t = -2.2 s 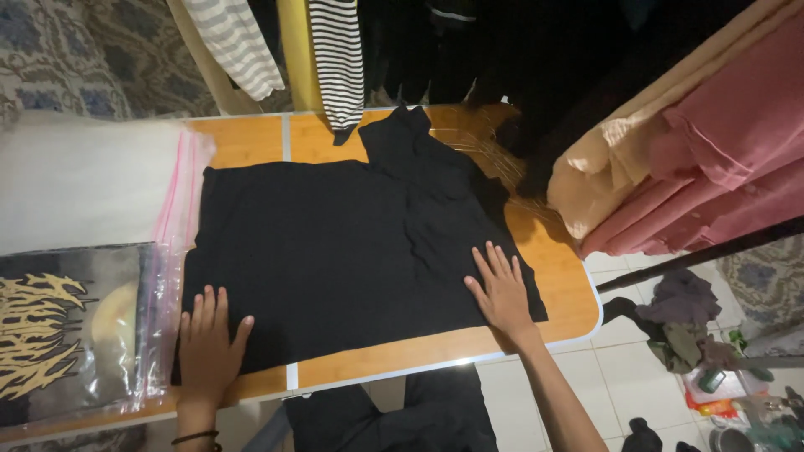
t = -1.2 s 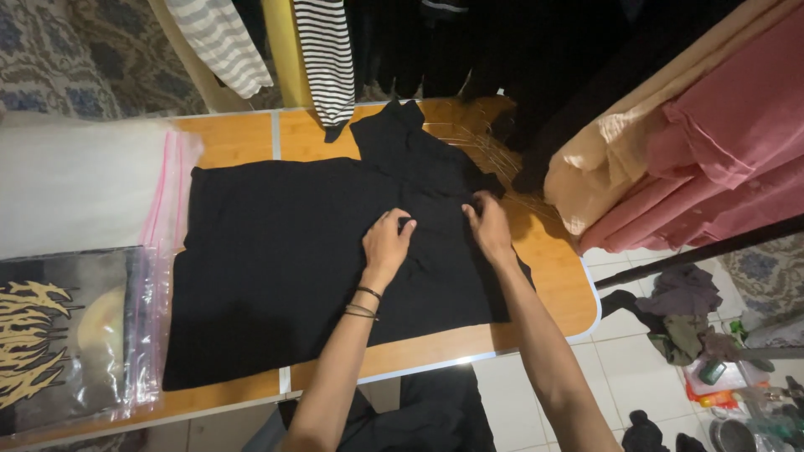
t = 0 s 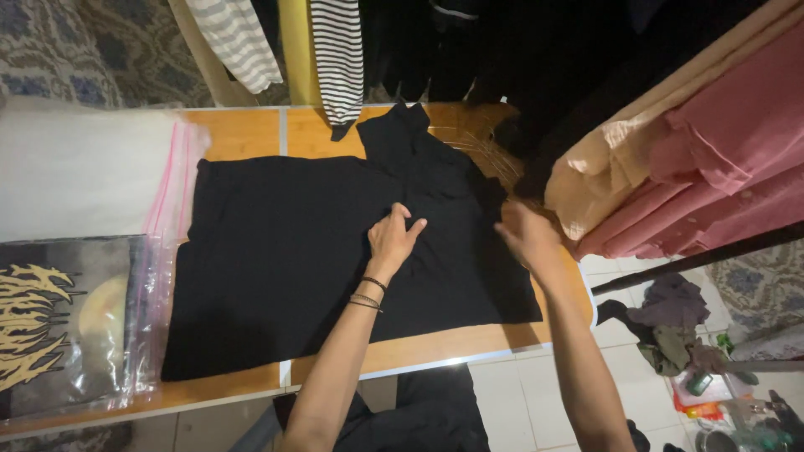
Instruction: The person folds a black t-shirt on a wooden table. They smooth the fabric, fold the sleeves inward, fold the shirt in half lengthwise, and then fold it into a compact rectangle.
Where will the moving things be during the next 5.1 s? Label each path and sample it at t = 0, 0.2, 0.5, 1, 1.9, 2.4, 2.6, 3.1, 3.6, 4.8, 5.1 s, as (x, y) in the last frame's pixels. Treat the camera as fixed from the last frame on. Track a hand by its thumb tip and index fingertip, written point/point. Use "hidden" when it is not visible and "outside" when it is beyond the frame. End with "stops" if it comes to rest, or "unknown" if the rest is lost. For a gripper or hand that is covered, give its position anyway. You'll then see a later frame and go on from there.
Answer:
left hand: (422, 222)/(406, 216) (426, 223)/(410, 213) (432, 222)/(424, 216) (428, 277)/(433, 270) (439, 283)/(429, 248) (289, 300)/(253, 273) (262, 309)/(228, 283) (242, 325)/(195, 306) (215, 355)/(172, 360) (300, 326)/(291, 298) (290, 325)/(266, 292)
right hand: (504, 229)/(512, 210) (465, 209)/(474, 184) (475, 210)/(474, 196) (515, 277)/(505, 258) (451, 266)/(471, 235) (452, 267)/(471, 236) (452, 268)/(469, 237) (460, 284)/(468, 256) (515, 296)/(534, 294) (425, 313)/(437, 279) (412, 319)/(425, 280)

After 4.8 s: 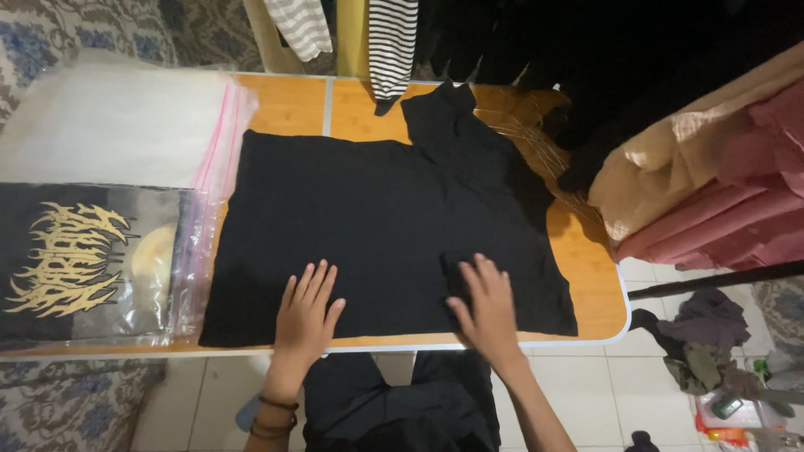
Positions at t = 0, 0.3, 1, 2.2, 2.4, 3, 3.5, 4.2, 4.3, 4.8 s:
left hand: (332, 296)/(326, 267) (323, 294)/(303, 259) (266, 280)/(237, 251) (269, 280)/(247, 250) (268, 282)/(244, 251) (266, 271)/(246, 245) (289, 149)/(281, 123) (284, 147)/(276, 136) (284, 146)/(276, 135) (283, 156)/(269, 146)
right hand: (456, 299)/(471, 266) (441, 303)/(458, 266) (441, 302)/(458, 266) (481, 275)/(502, 245) (481, 276)/(503, 246) (496, 267)/(515, 241) (468, 127)/(485, 113) (446, 115)/(459, 104) (452, 108)/(461, 95) (553, 76)/(566, 64)

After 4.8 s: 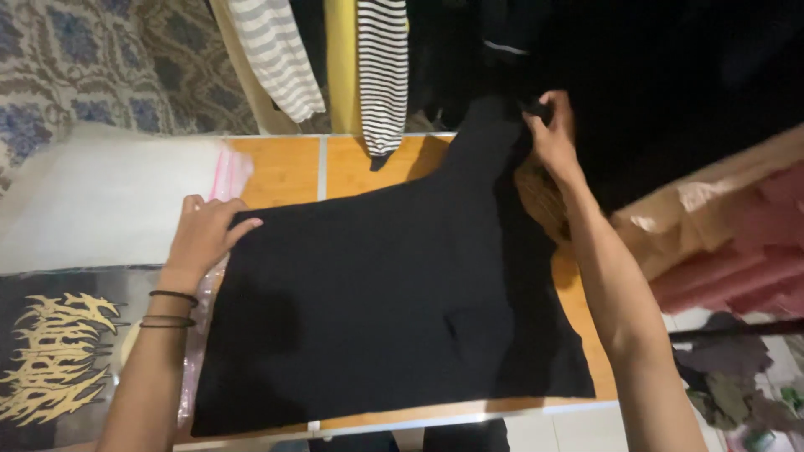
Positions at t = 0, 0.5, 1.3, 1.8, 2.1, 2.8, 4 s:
black t-shirt: (392, 299) (402, 327) (388, 326) (386, 327) (387, 324) (386, 324) (385, 314)
left hand: (258, 222)/(242, 212) (248, 283)/(227, 274) (238, 339)/(236, 320) (240, 312)/(210, 315) (241, 316)/(204, 330) (215, 282)/(207, 281) (218, 260)/(195, 253)
right hand: (529, 111)/(542, 98) (558, 171)/(564, 153) (529, 358)/(515, 328) (518, 234)/(533, 220) (531, 221)/(525, 228) (532, 219)/(525, 232) (530, 219)/(537, 226)

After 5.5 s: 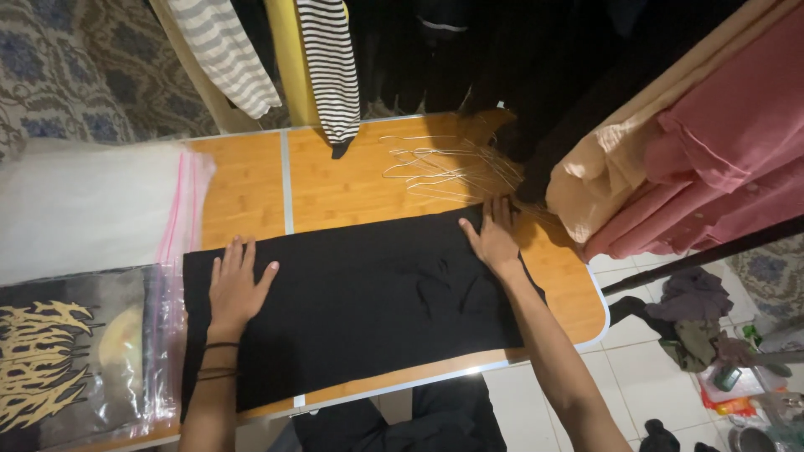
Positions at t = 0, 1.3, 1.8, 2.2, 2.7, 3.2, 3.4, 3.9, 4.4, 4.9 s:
left hand: (275, 264)/(248, 236) (311, 260)/(292, 234) (411, 301)/(404, 274) (459, 298)/(458, 247) (439, 307)/(455, 295) (440, 353)/(443, 327) (438, 336)/(440, 327) (437, 252)/(415, 239) (414, 238)/(408, 227) (417, 246)/(407, 225)
right hand: (461, 221)/(490, 195) (420, 239)/(428, 213) (477, 307)/(489, 274) (503, 321)/(500, 309) (521, 320)/(517, 303) (529, 331)/(522, 318) (525, 328)/(519, 316) (489, 234)/(499, 238) (492, 220)/(501, 218) (487, 247)/(494, 249)

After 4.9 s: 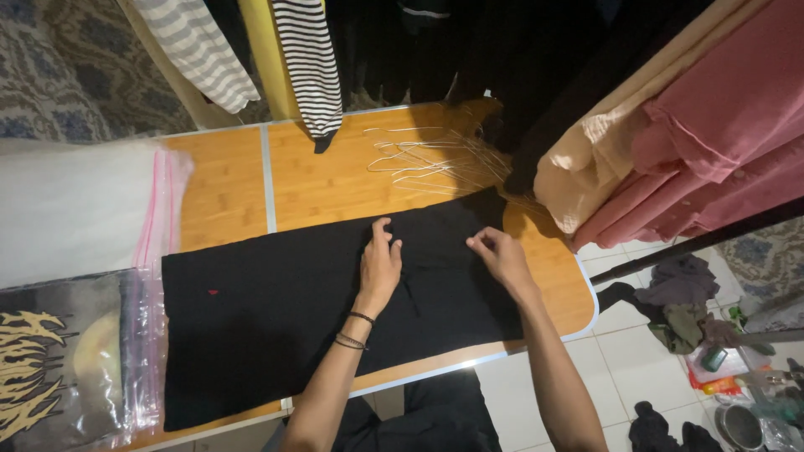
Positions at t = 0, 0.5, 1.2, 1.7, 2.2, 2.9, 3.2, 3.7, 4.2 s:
left hand: (399, 243)/(387, 222) (388, 255)/(380, 245) (405, 263)/(395, 248) (427, 293)/(411, 263) (456, 261)/(436, 234) (449, 277)/(446, 257) (459, 275)/(457, 270) (473, 332)/(474, 332) (465, 355)/(460, 321)
right hand: (470, 242)/(477, 244) (482, 263)/(488, 254) (482, 269)/(483, 256) (501, 256)/(501, 247) (486, 193)/(494, 199) (484, 218)/(497, 205) stops

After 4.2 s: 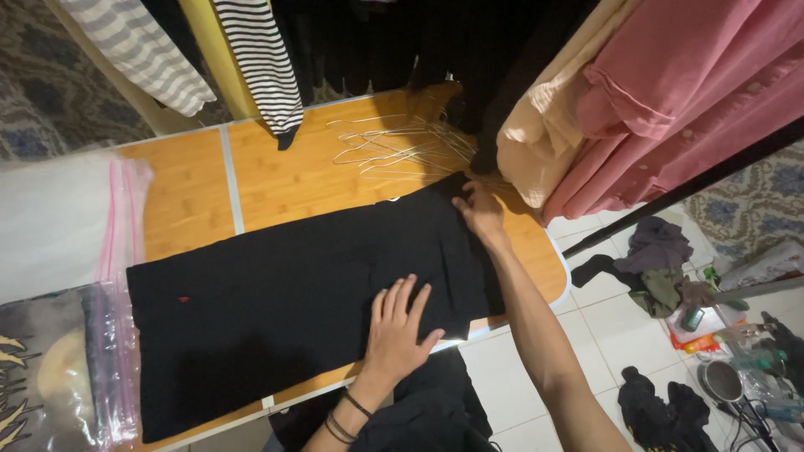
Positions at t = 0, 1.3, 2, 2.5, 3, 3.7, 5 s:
left hand: (445, 334)/(437, 302) (391, 328)/(388, 323) (382, 332)/(390, 311) (380, 251)/(382, 250) (379, 230)/(362, 212) (398, 264)/(386, 235) (421, 328)/(422, 322)
right hand: (455, 201)/(467, 188) (480, 334)/(486, 325) (475, 338)/(474, 329) (472, 236)/(471, 235) (448, 197)/(454, 190) (434, 244)/(442, 215) (462, 318)/(439, 276)

